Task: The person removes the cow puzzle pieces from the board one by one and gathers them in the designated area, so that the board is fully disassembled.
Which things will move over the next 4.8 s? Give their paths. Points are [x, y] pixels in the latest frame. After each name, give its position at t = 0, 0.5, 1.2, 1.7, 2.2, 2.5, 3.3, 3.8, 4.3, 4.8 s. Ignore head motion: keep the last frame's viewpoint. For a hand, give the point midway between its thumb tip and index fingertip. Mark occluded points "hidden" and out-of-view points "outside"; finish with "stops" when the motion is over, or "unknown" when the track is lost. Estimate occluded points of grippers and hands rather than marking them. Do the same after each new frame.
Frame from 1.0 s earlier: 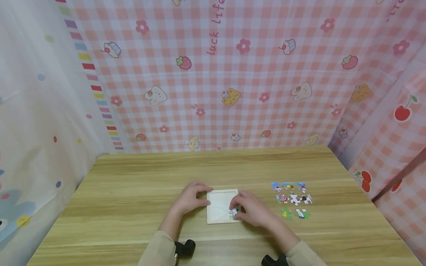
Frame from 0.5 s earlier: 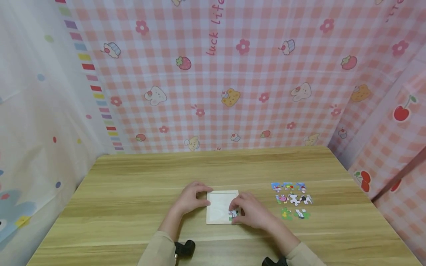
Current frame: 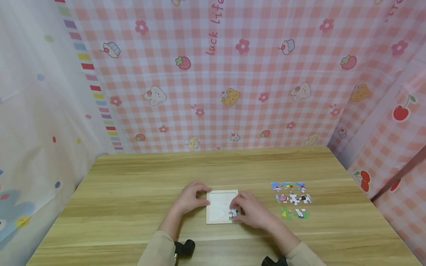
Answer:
cow puzzle corner piece with green edge: [234, 214] [234, 214] [234, 212] [254, 209] [291, 209] [305, 208] [315, 211] stops
right hand: [229, 212] [229, 214] [230, 207] [250, 202] [285, 199] [298, 198] [306, 201] [306, 203] [307, 199] [281, 195]

